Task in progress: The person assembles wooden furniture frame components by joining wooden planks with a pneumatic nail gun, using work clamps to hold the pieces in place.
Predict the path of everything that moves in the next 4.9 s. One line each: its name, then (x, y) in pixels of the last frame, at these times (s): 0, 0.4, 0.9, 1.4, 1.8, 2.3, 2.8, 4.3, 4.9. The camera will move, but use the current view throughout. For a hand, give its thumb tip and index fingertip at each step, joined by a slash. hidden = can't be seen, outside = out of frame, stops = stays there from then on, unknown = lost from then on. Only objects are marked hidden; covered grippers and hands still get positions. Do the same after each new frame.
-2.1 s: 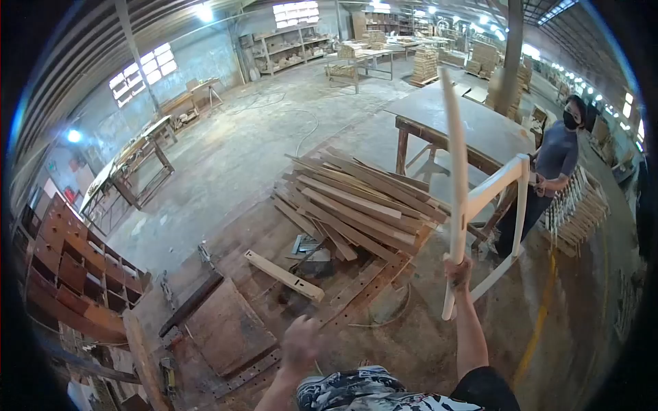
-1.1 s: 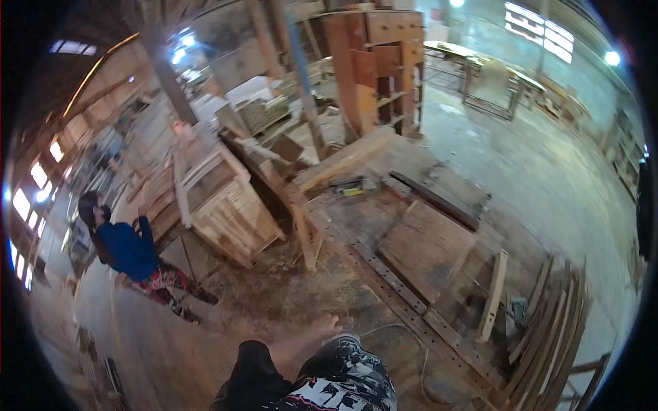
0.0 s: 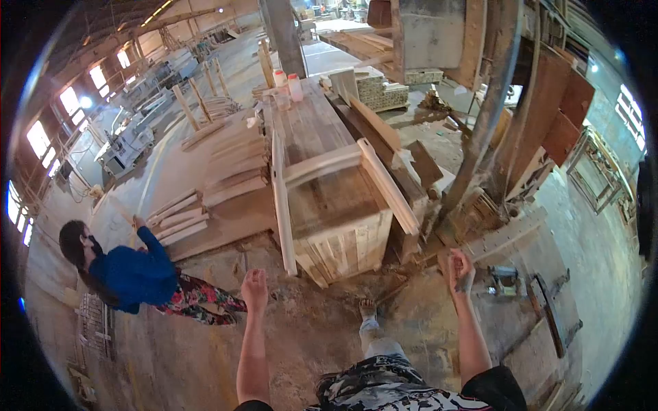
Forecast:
pale wooden chair side frame: (322, 164) (322, 163) (322, 154) (419, 222) (542, 305) (554, 363) (532, 343) (526, 324) (522, 329)
left hand: (260, 272)/(260, 270) (287, 203)/(275, 198) (279, 194)/(266, 185) (306, 282)/(308, 277) (452, 353)/(456, 346) (515, 389)/(508, 395) (507, 368)/(499, 375) (528, 331)/(532, 319) (529, 331)/(530, 320)
right hand: (452, 257)/(452, 251) (383, 178)/(388, 168) (392, 170)/(401, 161) (527, 259)/(544, 243) unknown

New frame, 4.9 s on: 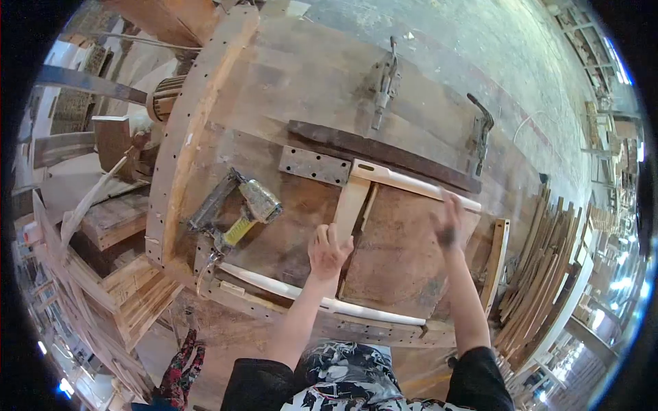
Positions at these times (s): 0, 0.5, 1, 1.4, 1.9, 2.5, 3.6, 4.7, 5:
pale wooden chair side frame: (345, 218) (336, 221) (346, 243) (340, 244) (338, 237) (338, 237) (338, 237) (338, 237) (341, 214)
slotted wooden plank: (495, 267) (495, 267) (495, 267) (493, 265) (477, 246) stops
metal toggle clamp with red handle: (386, 84) (386, 84) (386, 84) (386, 84) (386, 84) (346, 74) (411, 97) stops
dark brown wooden bar: (386, 153) (386, 153) (406, 166) (416, 169) (416, 169) (416, 169) (416, 169) (416, 169) (423, 170)
left hand: (348, 238)/(333, 224) (356, 235)/(343, 223) (441, 186)/(442, 174) (433, 194)/(432, 185) (432, 162)/(434, 141) (387, 39)/(365, 33) (445, 73)/(433, 67) (475, 195)/(477, 173) (472, 190)/(475, 171)
right hand: (434, 210)/(445, 191) (442, 276)/(454, 273) (448, 278)/(457, 274) (488, 283)/(502, 283) (462, 271)/(476, 270) (469, 285)/(476, 284) (503, 271)/(498, 287) (496, 258)/(500, 254) (461, 215)/(476, 200)

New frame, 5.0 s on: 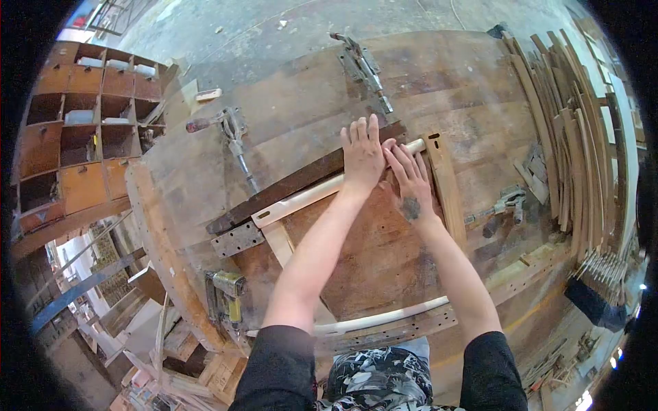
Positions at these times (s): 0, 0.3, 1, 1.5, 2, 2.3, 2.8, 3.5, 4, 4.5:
pale wooden chair side frame: (286, 257) (294, 273) stops
pneumatic nail gun with yellow grip: (225, 297) (225, 297) (225, 297) (225, 297) (225, 297) (225, 294) (217, 292) (259, 259) (257, 258) (296, 322)
dark brown wooden bar: (306, 175) (315, 171) (315, 171) (315, 171) (293, 182) (283, 192) (283, 193) (302, 181) (306, 179) (307, 179)
left hand: (387, 138)/(371, 117) (217, 117)/(208, 121) (223, 132)/(216, 135) (225, 123)/(214, 131) (187, 278)/(177, 273) (230, 326)/(212, 312) (227, 302)/(209, 294) (251, 268)/(253, 254) (247, 270)/(250, 255) (287, 331)/(286, 313)
right hand: (389, 180)/(390, 152) (389, 177)/(387, 154) (392, 169)/(389, 154) (342, 129)/(348, 116) (348, 134)/(359, 139) stops

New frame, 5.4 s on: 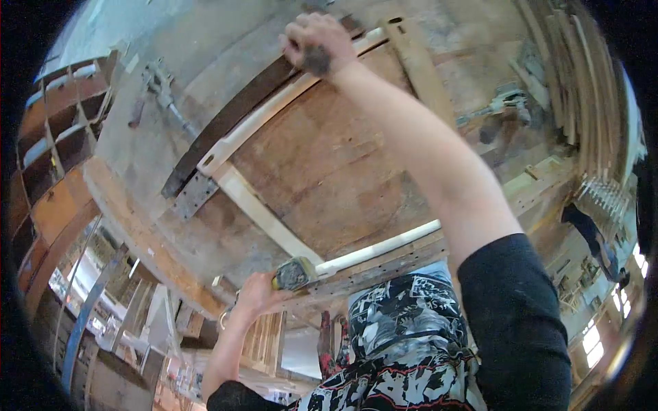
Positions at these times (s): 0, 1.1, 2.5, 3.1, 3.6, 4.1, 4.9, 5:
slotted wooden plank: (429, 87) (429, 87) (429, 87) (477, 97) (509, 115) stops
pneumatic nail gun with yellow grip: (287, 277) (341, 237) (332, 235) (345, 232) (352, 230) (349, 231) (332, 243) (332, 243)
thin wooden slat: hidden hidden hidden hidden hidden (590, 81) (435, 90) (434, 90)
left hand: (287, 294)/(276, 280) (347, 252)/(321, 259) (342, 252)/(318, 251) (352, 248)/(328, 249) (356, 244)/(331, 249) (355, 246)/(329, 252) (339, 258)/(315, 250) (338, 258)/(314, 248)
right hand: (285, 43)/(293, 40) (570, 94)/(567, 102) (563, 111)/(568, 103) (511, 167)/(529, 133) (583, 129)/(594, 125) (590, 144)/(588, 135) (446, 145)/(454, 120) (447, 143)/(453, 118)

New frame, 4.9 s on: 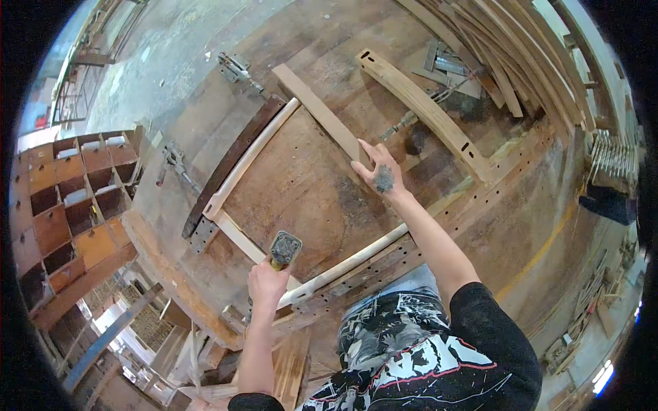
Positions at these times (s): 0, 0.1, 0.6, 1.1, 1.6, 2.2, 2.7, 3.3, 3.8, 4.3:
pneumatic nail gun with yellow grip: (282, 254) (282, 254) (281, 251) (281, 244) (406, 170) (437, 186) (442, 182) (315, 56) (318, 57) (324, 57)
thin wooden slat: (334, 127) (334, 128) (339, 137) (359, 150) (343, 143) (341, 148) (343, 145) (342, 122) (353, 134) (351, 136)
left hand: (289, 265)/(274, 261) (288, 265)/(273, 261) (291, 262)/(276, 260) (293, 252)/(275, 252) (415, 181)/(394, 177) (445, 197)/(428, 188) (448, 194)/(429, 186) (324, 65)/(303, 66) (327, 61)/(310, 59) (331, 62)/(317, 56)
right hand: (354, 165)/(363, 144) (355, 163)/(362, 143) (366, 175)/(367, 164) (380, 190)/(383, 171) (364, 207)/(375, 183) (353, 213)/(357, 196) (359, 204)/(360, 195) (338, 144)/(334, 110) (327, 128)/(316, 99) (327, 129)/(316, 100)

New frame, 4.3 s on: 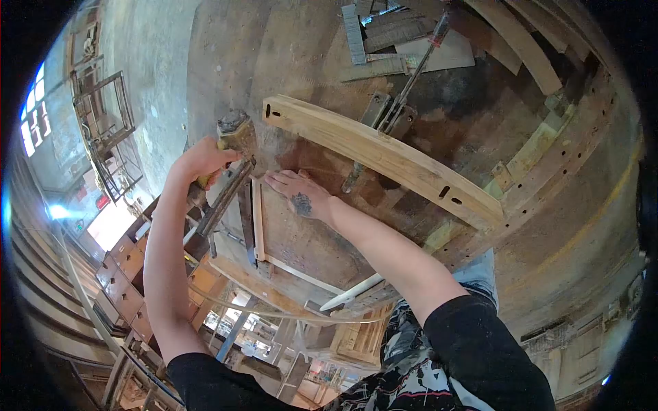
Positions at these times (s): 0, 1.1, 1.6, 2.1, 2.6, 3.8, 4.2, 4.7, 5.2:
pale wooden chair side frame: (303, 277) (303, 277) (303, 267) (304, 268) (307, 260) (380, 242) hidden hidden hidden
pneumatic nail gun with yellow grip: (226, 164) (282, 297) (288, 295) (291, 294) (291, 294) (291, 294) hidden hidden hidden
thin wooden slat: (319, 187) (293, 210) (310, 186) (307, 184) (304, 197) hidden hidden hidden hidden
left hand: (238, 157)/(221, 169) (288, 305)/(279, 300) (296, 298)/(285, 292) (189, 272)/(194, 259) (310, 284)/(310, 283) (446, 398)/(425, 382) unknown
right hand: (291, 196)/(264, 176) (311, 225)/(295, 206) (377, 245)/(378, 237) (373, 247)/(374, 239) (368, 254)/(372, 250) (507, 335)/(514, 324) (566, 339)/(574, 333) unknown

